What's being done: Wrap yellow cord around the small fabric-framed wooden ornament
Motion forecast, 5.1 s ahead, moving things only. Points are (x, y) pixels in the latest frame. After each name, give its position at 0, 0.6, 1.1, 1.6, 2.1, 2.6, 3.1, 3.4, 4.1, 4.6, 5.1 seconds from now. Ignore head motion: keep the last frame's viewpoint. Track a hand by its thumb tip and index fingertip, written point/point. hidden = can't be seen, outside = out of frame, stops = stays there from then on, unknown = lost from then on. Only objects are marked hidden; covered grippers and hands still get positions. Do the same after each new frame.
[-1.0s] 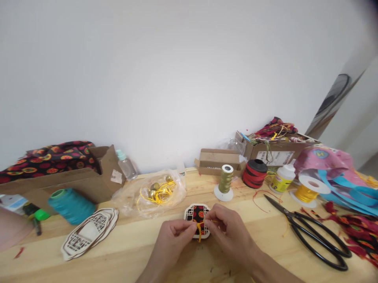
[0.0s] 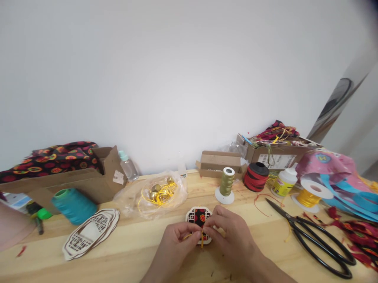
fabric-framed wooden ornament: (199, 220) (199, 220) (199, 220) (199, 220) (202, 224) (202, 223) (199, 221) (198, 223) (198, 220) (203, 219) (204, 227)
yellow cord: (202, 233) (200, 231) (203, 232) (201, 233) (204, 219) (205, 218) (206, 217) (205, 221) (205, 216) (203, 218) (197, 229)
left hand: (203, 232)/(206, 233) (201, 228)/(204, 228) (202, 229)/(204, 232) (202, 231)/(204, 233) (192, 221)/(192, 213) (191, 223)/(192, 214) (192, 227)/(186, 206) (197, 235)/(192, 209) (196, 230)/(190, 207) (195, 228)/(189, 204) (182, 239)/(186, 250)
right hand: (207, 227)/(205, 233) (208, 224)/(206, 230) (209, 221)/(208, 229) (203, 232)/(202, 221) (205, 233)/(203, 218) (206, 246)/(201, 210) (205, 234)/(202, 209) (206, 237)/(202, 213) (205, 230)/(203, 211) (205, 236)/(206, 204) (212, 252)/(204, 209)

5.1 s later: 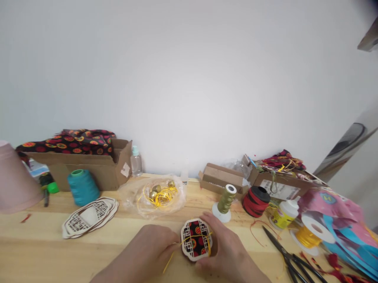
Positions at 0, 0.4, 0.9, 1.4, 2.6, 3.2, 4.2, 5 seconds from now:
fabric-framed wooden ornament: (196, 239) (200, 240) (194, 230) stops
yellow cord: (192, 238) (212, 238) (203, 247) (195, 248) (197, 243) (199, 244) (198, 241) (197, 239)
left hand: (176, 243)/(177, 257) (193, 245)/(212, 234) (197, 249)/(203, 260) (194, 249)/(200, 251) (197, 241)/(200, 244) (199, 241)/(205, 242) (201, 240)/(204, 244) (196, 238)/(201, 247)
right hand: (202, 266)/(201, 220) (212, 246)/(212, 246) (206, 248)/(200, 251) (200, 243)/(198, 248) (205, 234)/(203, 241) (205, 233)/(203, 239) (207, 235)/(204, 239) (209, 235)/(204, 241)

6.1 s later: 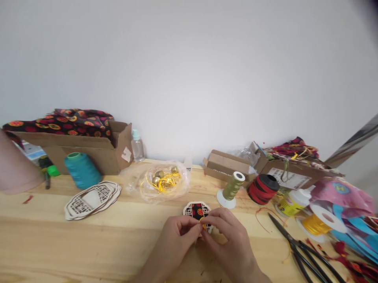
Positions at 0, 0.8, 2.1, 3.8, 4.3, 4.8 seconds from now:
yellow cord: (203, 225) (201, 221) (205, 231) (201, 232) (201, 228) (201, 223)
left hand: (202, 224)/(206, 234) (201, 222)/(202, 220) (205, 227)/(202, 220) (203, 224)/(201, 215) stops
right hand: (208, 228)/(201, 223) (210, 226)/(201, 222) (213, 228)/(207, 231) (227, 231)/(234, 246) (236, 249)/(232, 218) (201, 223)/(203, 227)

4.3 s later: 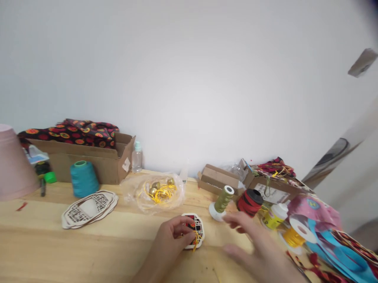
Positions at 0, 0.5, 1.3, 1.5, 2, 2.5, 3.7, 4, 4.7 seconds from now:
left hand: (196, 233)/(195, 225) (195, 231)/(195, 228) (200, 234)/(198, 235) (201, 235)/(200, 236) (201, 233)/(200, 234) (200, 232)/(200, 235) (200, 232)/(204, 235) (199, 231)/(202, 234) (203, 238)/(203, 243)
right hand: (226, 253)/(223, 226) (196, 233)/(197, 238) (201, 234)/(197, 236) (202, 233)/(197, 234) (202, 230)/(196, 230) (211, 223)/(206, 226) (206, 225)/(202, 231) (207, 224)/(204, 233) (206, 225)/(203, 234)

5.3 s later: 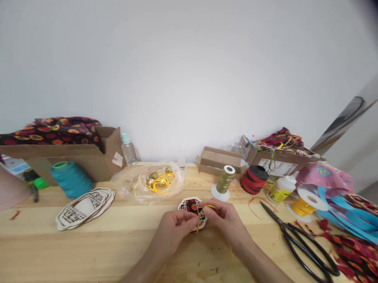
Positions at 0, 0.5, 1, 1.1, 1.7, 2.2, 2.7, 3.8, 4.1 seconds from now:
left hand: (201, 218)/(203, 223) (199, 213)/(200, 218) (200, 215)/(202, 219) (200, 215)/(202, 219) (202, 220)/(203, 222) (200, 220)/(203, 224) (200, 221)/(201, 226) (197, 219)/(205, 221) (206, 217)/(209, 231)
right hand: (202, 211)/(198, 212) (198, 222)/(195, 222) (200, 218)/(197, 212) (200, 220)/(195, 214) (198, 212)/(197, 218) (199, 212)/(201, 219) (201, 211)/(203, 217) (202, 208)/(205, 220) (207, 205)/(208, 214)

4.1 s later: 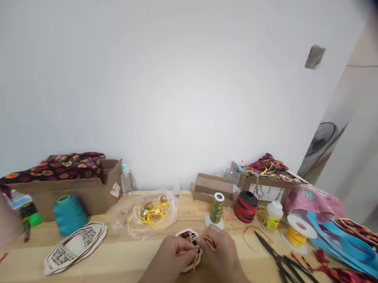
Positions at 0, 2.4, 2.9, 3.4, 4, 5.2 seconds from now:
yellow cord: (196, 250) hidden (188, 242) (188, 250) (188, 251) (186, 255)

